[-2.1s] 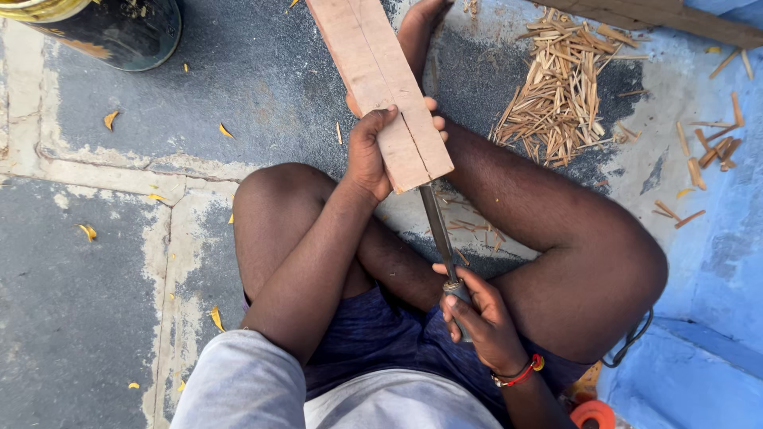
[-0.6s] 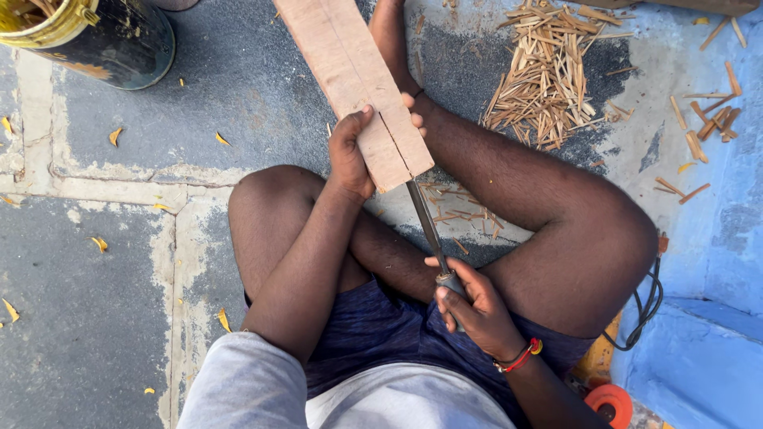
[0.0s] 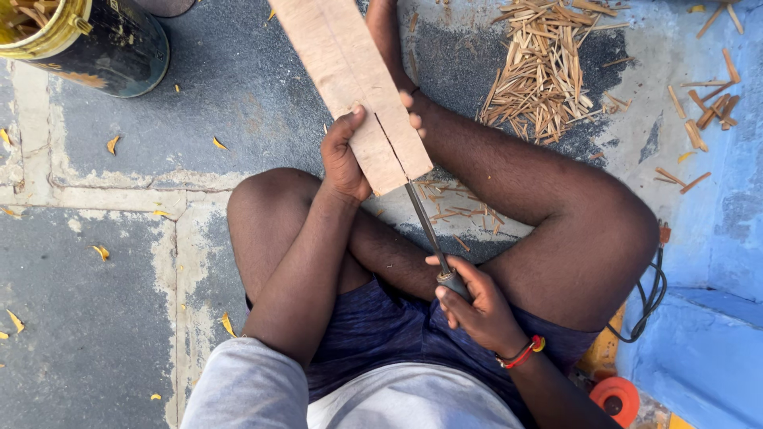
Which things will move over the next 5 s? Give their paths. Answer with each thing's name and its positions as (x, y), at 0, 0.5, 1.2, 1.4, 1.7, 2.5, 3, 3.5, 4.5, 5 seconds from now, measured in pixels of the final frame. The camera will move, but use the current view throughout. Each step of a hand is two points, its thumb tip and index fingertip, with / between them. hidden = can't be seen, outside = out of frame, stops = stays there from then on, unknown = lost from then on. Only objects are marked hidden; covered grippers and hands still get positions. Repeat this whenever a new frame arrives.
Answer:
wooden plank with a slit: (354, 81) (367, 84) (336, 94) (354, 71) (353, 85) (355, 83) (362, 91) (366, 94) (375, 99) (362, 98)
wide chisel with a grey handle: (439, 254) (445, 257) (431, 248) (437, 249) (445, 241) (422, 261) (423, 261) (426, 260) (432, 263) (427, 258)
left hand: (358, 108)/(396, 93) (367, 115)/(408, 93) (365, 117)/(385, 101) (398, 125)/(394, 105) (380, 118)/(406, 108) (341, 96)/(392, 93) (341, 98)/(395, 91) (349, 100)/(399, 94) (369, 111)/(416, 116) (362, 115)/(412, 116)
right hand: (435, 290)/(426, 261) (458, 294)/(436, 262) (427, 274)/(414, 240) (425, 266)/(424, 235) (441, 266)/(429, 231) (430, 290)/(402, 259) (431, 287)/(404, 259) (430, 284)/(407, 255) (432, 287)/(412, 260) (425, 277)/(409, 251)

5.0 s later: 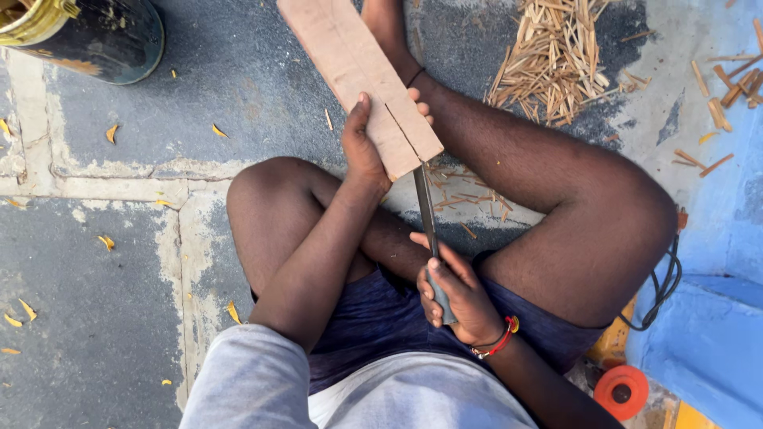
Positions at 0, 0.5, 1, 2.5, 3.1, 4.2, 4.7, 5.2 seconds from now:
wooden plank with a slit: (359, 75) (365, 76) (344, 68) (365, 72) (350, 85) (370, 37) (395, 29) (352, 68)
wide chisel with a grey handle: (433, 243) (432, 246) (434, 241) (432, 242) (427, 229) (418, 224) (411, 218) (436, 202)
left hand: (360, 94)/(413, 92) (366, 91)/(418, 96) (369, 99)/(398, 91) (354, 84)/(404, 80) (370, 87)/(369, 92) (393, 88)/(366, 40) (401, 108)/(375, 44) (378, 95)/(338, 40)
right hand: (431, 262)/(413, 236) (428, 267)/(411, 240) (437, 256)/(412, 237) (428, 270)/(415, 255) (419, 256)/(417, 244) (394, 14)/(359, 20) (380, 22)/(352, 32) outside

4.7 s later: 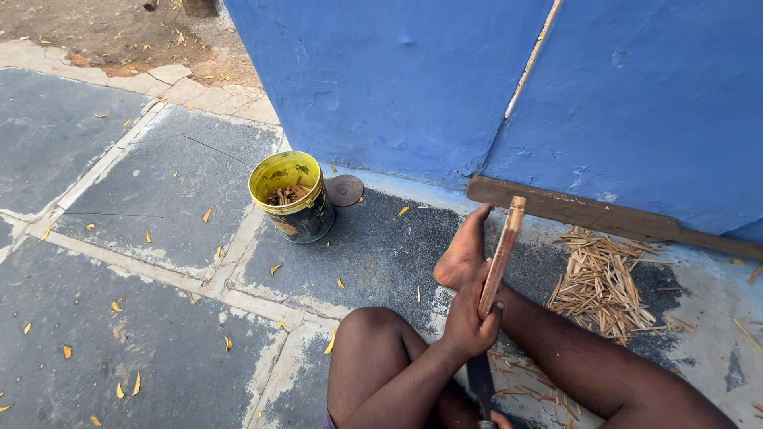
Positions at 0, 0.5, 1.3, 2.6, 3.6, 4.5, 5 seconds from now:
wooden plank with a slit: (501, 260) (467, 274) (479, 320) (516, 370) (523, 398) (523, 419) (513, 424)
wide chisel with a grey handle: (484, 405) (511, 393) (641, 406) outside outside outside outside
left hand: (496, 306)/(487, 264) (480, 294)/(461, 257) (456, 279)/(493, 294) (490, 324)/(539, 348) (503, 356)/(539, 383) (520, 376)/(544, 388) (531, 391)/(541, 385)
right hand: (489, 255)/(464, 256) (475, 220)/(457, 227) (656, 384)/(622, 384) (539, 410)/(551, 391) (551, 405)/(564, 387) (609, 394)/(596, 369) (604, 401)/(590, 378)

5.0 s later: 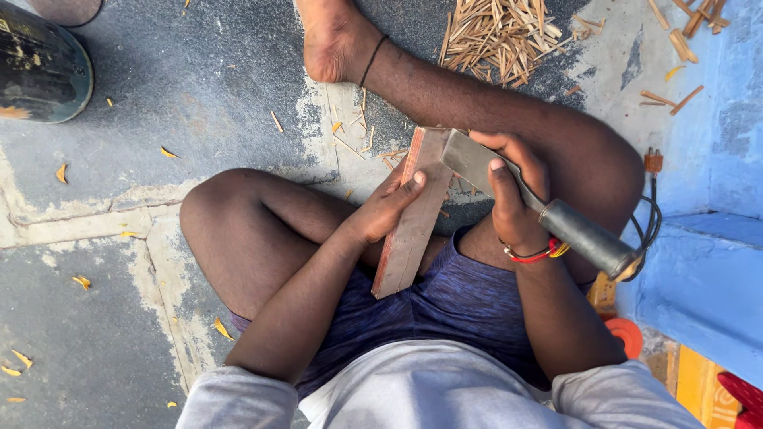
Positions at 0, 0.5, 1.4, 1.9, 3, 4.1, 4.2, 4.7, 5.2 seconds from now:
wide chisel with a grey handle: (536, 205) (554, 189) (550, 191) (507, 156) (496, 132) (516, 151) (520, 152) (473, 147) (448, 153)
left hand: (421, 175)/(434, 153) (419, 181)/(431, 152) (421, 184)/(432, 153) (399, 165)/(434, 168) (403, 155)/(418, 148) (413, 158)/(419, 142) (415, 160)/(418, 142) (397, 152)/(407, 151) (373, 157)/(358, 121)
right hand: (497, 162)/(479, 139) (510, 152)/(485, 138) (505, 150)/(478, 137) (463, 133)/(451, 129) (440, 128)/(430, 126) (451, 145)/(443, 123) (453, 143)/(443, 123) (422, 156)/(419, 123) (412, 171)/(405, 133)

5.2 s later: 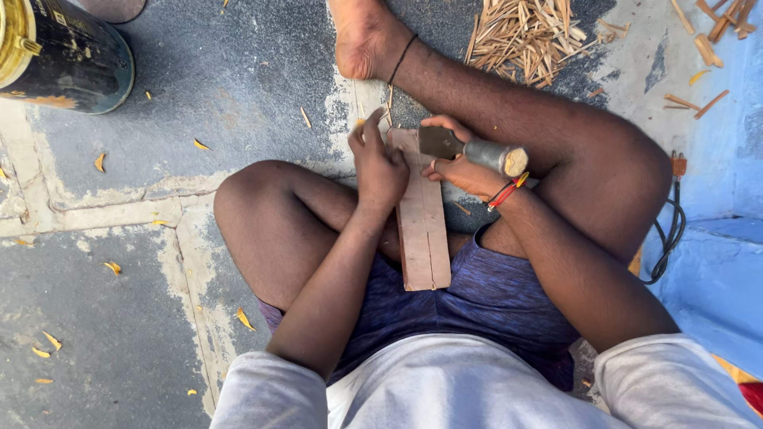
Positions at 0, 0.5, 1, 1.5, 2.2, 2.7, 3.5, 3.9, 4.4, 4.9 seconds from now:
wide chisel with a grey handle: (465, 149) (455, 141) (447, 90) (451, 87) (440, 89) (431, 98) (432, 92) (431, 97) stops
left hand: (391, 151)/(378, 114) (391, 150)/(400, 131) (391, 132)/(402, 123) (413, 109)/(419, 95) (425, 101)/(427, 75) (434, 111)/(422, 99) (437, 103)/(422, 94) (436, 110)/(415, 100) (436, 108)/(417, 98) (432, 112)/(414, 103)
right hand: (429, 166)/(423, 129) (419, 160)/(411, 128) (417, 146)/(414, 135) (413, 139)/(413, 139) (414, 142)/(412, 140) (411, 152)/(417, 145) (414, 148)/(410, 134) stops

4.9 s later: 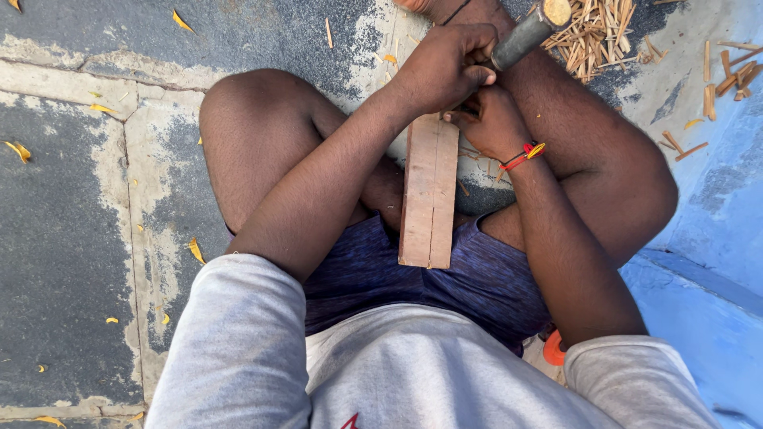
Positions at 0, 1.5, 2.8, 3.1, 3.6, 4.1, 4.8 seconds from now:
wooden plank with a slit: (429, 181) (430, 197) (428, 160) (440, 149) (451, 151) (447, 149) (422, 154)
wide chisel with a grey handle: (491, 64) (490, 99) (552, 122) (529, 123) (523, 120) (515, 122) (480, 126)
left hand: (496, 78)/(482, 62) (489, 113)/(480, 92) (439, 72)/(432, 67) (435, 56)/(433, 50) (440, 52)/(438, 45) (445, 57)/(444, 48) (430, 61)/(424, 44)
right hand: (446, 119)/(453, 103) (443, 134)/(450, 108) (510, 67)/(563, 32) (487, 71)/(533, 36) (483, 69)/(512, 32) (492, 73)/(502, 41) (447, 80)/(467, 44)

